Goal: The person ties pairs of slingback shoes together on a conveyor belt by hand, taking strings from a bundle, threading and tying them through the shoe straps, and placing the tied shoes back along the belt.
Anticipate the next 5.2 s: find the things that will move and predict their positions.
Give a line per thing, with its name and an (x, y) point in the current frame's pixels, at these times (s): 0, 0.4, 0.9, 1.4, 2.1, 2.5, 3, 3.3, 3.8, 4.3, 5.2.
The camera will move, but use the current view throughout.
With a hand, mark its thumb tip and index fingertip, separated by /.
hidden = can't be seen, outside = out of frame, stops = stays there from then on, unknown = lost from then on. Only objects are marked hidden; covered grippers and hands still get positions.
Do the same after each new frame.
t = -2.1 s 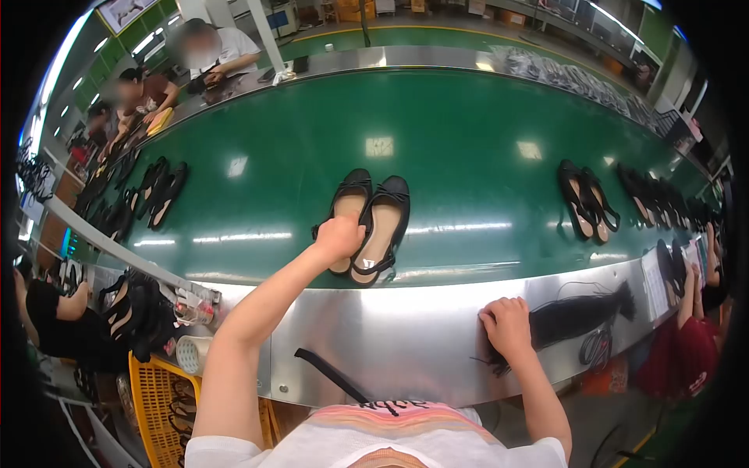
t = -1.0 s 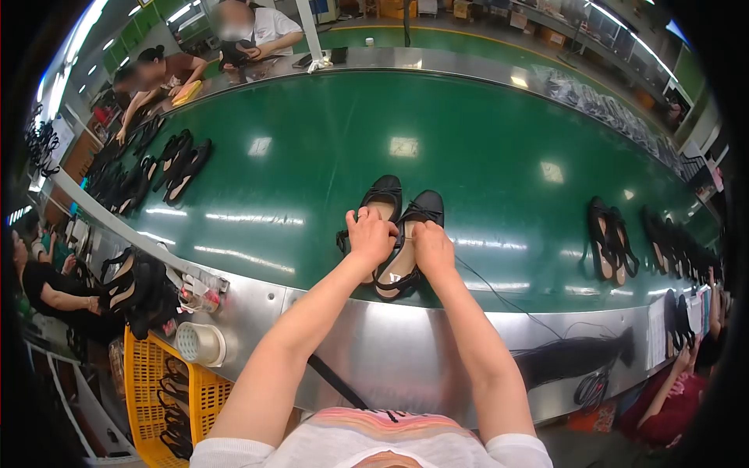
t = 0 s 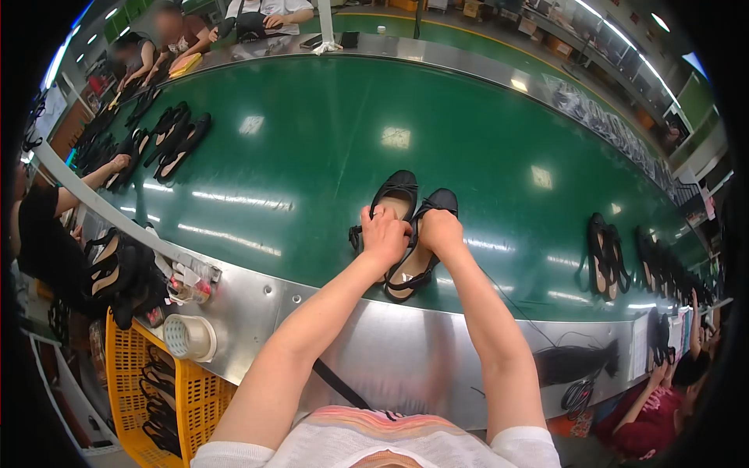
black slingback shoe with bow: (391, 214) (392, 215) (396, 214) (398, 217) (403, 216) (405, 216) (409, 218) (414, 220) (420, 221) (422, 221) (420, 237)
black slingback shoe with bow: (423, 243) (425, 243) (427, 243) (430, 244) (434, 246) (436, 246) (443, 247) (448, 248) (452, 250) (454, 251) (453, 262)
thin black string: (497, 289) (499, 291) hidden hidden (496, 276) (496, 272) (497, 266) (505, 272) (511, 272) (513, 270) (437, 215)
left hand: (404, 237)/(408, 231) (407, 237)/(409, 231) (412, 238)/(413, 232) (412, 237)/(415, 233) (420, 239)/(420, 234) (422, 245)/(424, 233) (421, 243)/(428, 238) (431, 242)/(429, 239) (437, 240)/(434, 241) (438, 244)/(442, 237) (413, 177)/(407, 174)

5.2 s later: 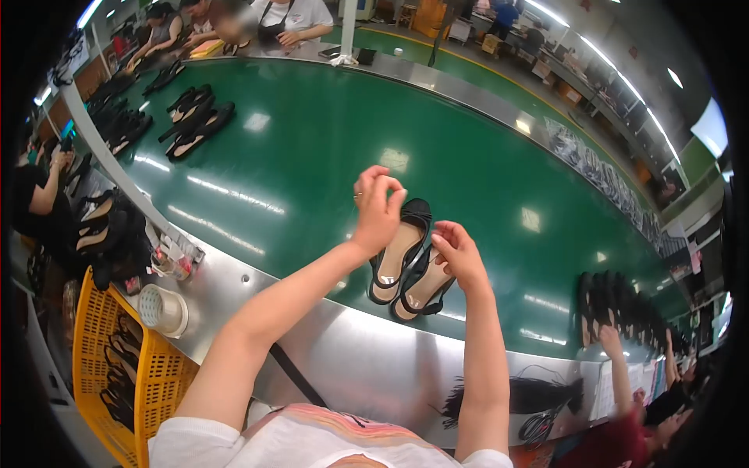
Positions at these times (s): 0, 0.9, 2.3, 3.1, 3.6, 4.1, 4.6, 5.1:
black slingback shoe with bow: (399, 250) (400, 247) (411, 252) (416, 254) (426, 269) stops
black slingback shoe with bow: (427, 278) (426, 270) (442, 275) (448, 277) (467, 288) stops
thin black string: (418, 232) hidden hidden hidden (461, 277) (458, 281) (456, 280) (474, 278)
left hand: (401, 193)/(396, 189) (413, 244)/(412, 246) (419, 246)/(417, 248) (426, 245)/(429, 243) (423, 230)/(423, 230) (452, 326)/(452, 324) (397, 306)/(395, 304) (436, 305)/(435, 302)
right hand: (435, 236)/(436, 229) (425, 254)/(431, 256) (431, 248)/(434, 249) (434, 251)/(437, 251) (494, 291)/(506, 285) (465, 277)/(470, 279) (502, 286)/(509, 291) (509, 257)/(509, 259)

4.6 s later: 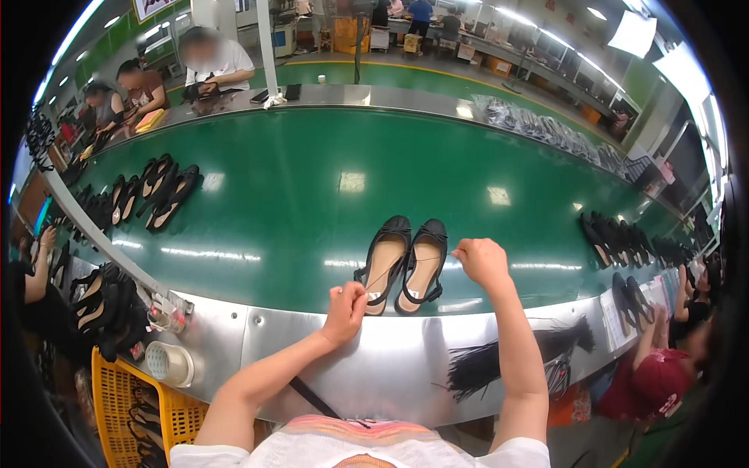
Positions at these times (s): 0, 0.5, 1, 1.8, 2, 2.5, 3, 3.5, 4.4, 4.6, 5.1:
black slingback shoe with bow: (385, 263) (385, 263) (385, 263) (385, 263) (385, 263) (385, 263) (401, 263) (411, 261) (478, 248) stops
black slingback shoe with bow: (424, 266) (424, 266) (424, 266) (424, 266) (424, 266) (424, 266) (424, 266) (447, 264) (502, 237) stops
thin black string: (410, 259) (418, 248) (398, 241) (424, 252) (420, 259) (410, 262) (454, 220) hidden hidden hidden hidden
thin black string: hidden hidden hidden hidden hidden hidden hidden hidden (507, 334) (503, 324) (441, 311)
left hand: (364, 296)/(362, 295) (393, 282)/(391, 280) (388, 230)/(391, 234) (422, 241)/(419, 238) (417, 256)/(420, 251) (410, 251)/(413, 256) (405, 266)/(405, 257) (411, 362)/(417, 327) unknown
right hand: (455, 251)/(463, 254) (444, 221)/(446, 223) (402, 231)/(397, 236) (434, 234)/(427, 236) (421, 253)/(421, 255) (415, 253)/(415, 250) (477, 191)/(474, 195) (439, 256)/(441, 256) (522, 329)/(517, 328) (517, 316)/(518, 314) (463, 309)/(462, 305)

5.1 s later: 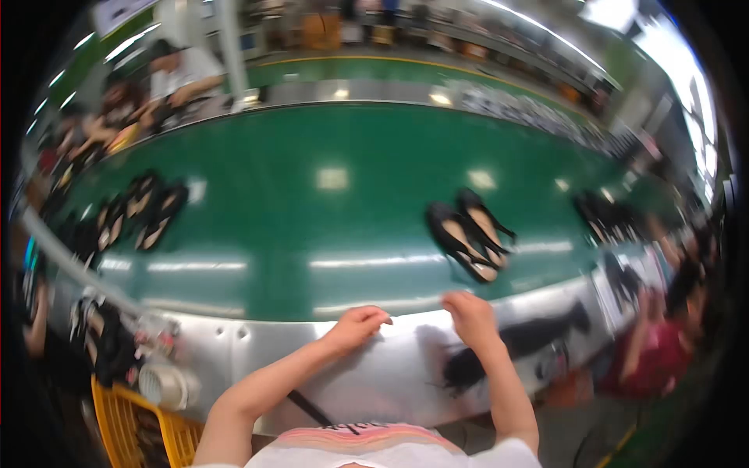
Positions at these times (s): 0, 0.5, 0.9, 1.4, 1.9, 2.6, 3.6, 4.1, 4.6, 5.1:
black slingback shoe with bow: (150, 213) (150, 213) (150, 213) (151, 205) (189, 228) (298, 223) (311, 251) stops
black slingback shoe with bow: (164, 215) (164, 215) (164, 215) (170, 205) (212, 218) (316, 269) (347, 263) (348, 263) (350, 262) (356, 261)
thin black string: (427, 310) (362, 279) (322, 258) (353, 269) (389, 278) (440, 290) (413, 288) (412, 290) (416, 290) (418, 289)
left hand: (387, 314)/(391, 323) (353, 316)/(351, 315) (280, 254)/(270, 227) (159, 222)/(137, 222) (211, 236)/(205, 234) (283, 246)/(281, 244) (324, 258)/(317, 263) (326, 259)/(320, 262) unknown
right hand: (450, 306)/(448, 302) (355, 310)/(353, 296) (326, 263)/(330, 268) (309, 259)/(313, 259) (318, 258)/(323, 259) (391, 267)/(388, 266) (339, 263)/(342, 263) (339, 260)/(342, 260) (343, 261)/(347, 262) (342, 256)/(346, 253)

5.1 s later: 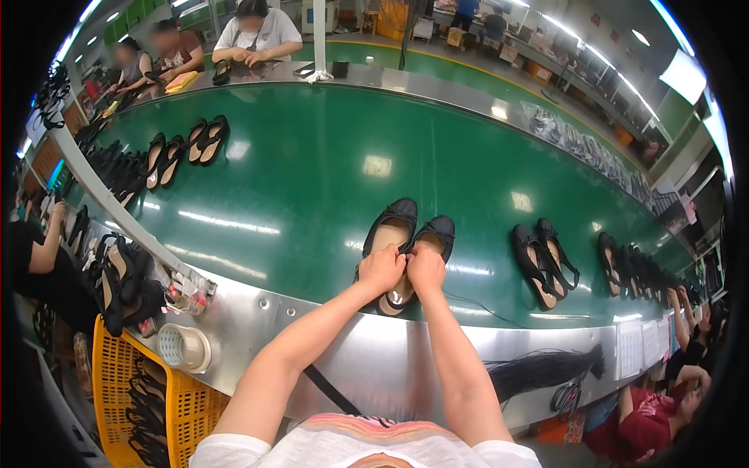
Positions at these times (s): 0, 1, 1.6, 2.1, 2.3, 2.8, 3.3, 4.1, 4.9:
black slingback shoe with bow: (387, 245) (403, 256) (406, 255) (410, 254) (412, 254) (428, 269) stops
black slingback shoe with bow: (423, 262) (436, 260) (441, 258) (445, 259) (447, 259) (463, 269) stops
thin black string: (476, 303) (479, 266) (482, 259) (485, 256) (486, 257) (448, 247) (438, 250) (469, 260) (435, 259)
left hand: (402, 255)/(394, 256) (416, 251)/(412, 251) (414, 249)/(413, 252) (419, 249)/(415, 251) (419, 250)/(417, 244) (416, 240)/(413, 239) (381, 244)/(381, 249) (372, 261)/(369, 266) (424, 245)/(428, 249)
right hand: (411, 254)/(415, 252) (427, 242)/(428, 241) (432, 254)/(433, 253) (431, 253)/(431, 251) (431, 252)/(431, 250) (476, 248)/(479, 240) (477, 270)/(489, 252) (535, 259)/(537, 259) (434, 244)/(428, 248)

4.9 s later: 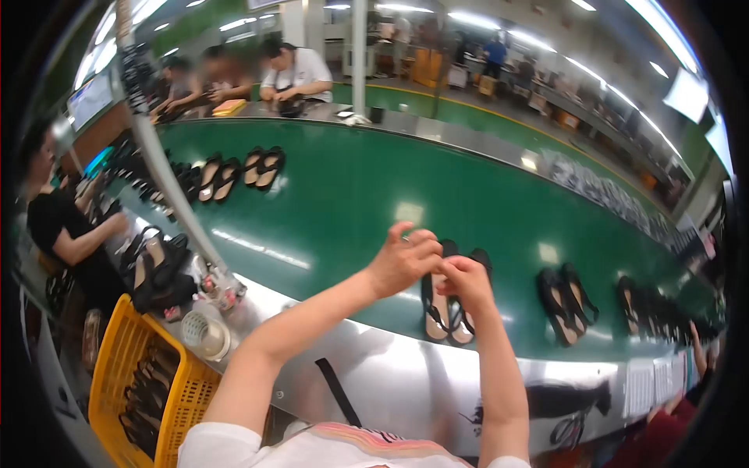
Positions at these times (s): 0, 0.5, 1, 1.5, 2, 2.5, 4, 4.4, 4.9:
black slingback shoe with bow: (253, 165) (253, 165) (253, 165) (253, 165) (253, 165) (253, 165) (313, 209) (415, 258) (407, 274)
black slingback shoe with bow: (270, 167) (270, 167) (270, 167) (270, 167) (270, 167) (270, 167) (336, 194) (451, 279) (447, 300)
thin black string: (442, 275) hidden hidden hidden hidden (498, 271) hidden hidden hidden
left hand: (432, 261)/(435, 263) (452, 284)/(453, 300) (461, 280)/(457, 278) (456, 299)/(455, 298) (470, 286)/(474, 289) (488, 280)/(488, 282) (355, 204)/(343, 210) (422, 300)/(409, 293) (408, 324)/(404, 313)
right hand: (443, 263)/(438, 267) (451, 289)/(452, 287) (467, 270)/(460, 275) (462, 296)/(463, 303) (469, 289)/(468, 286) (512, 254)/(508, 256) (440, 294)/(452, 277) (483, 323)/(482, 316) (519, 386)/(520, 387)

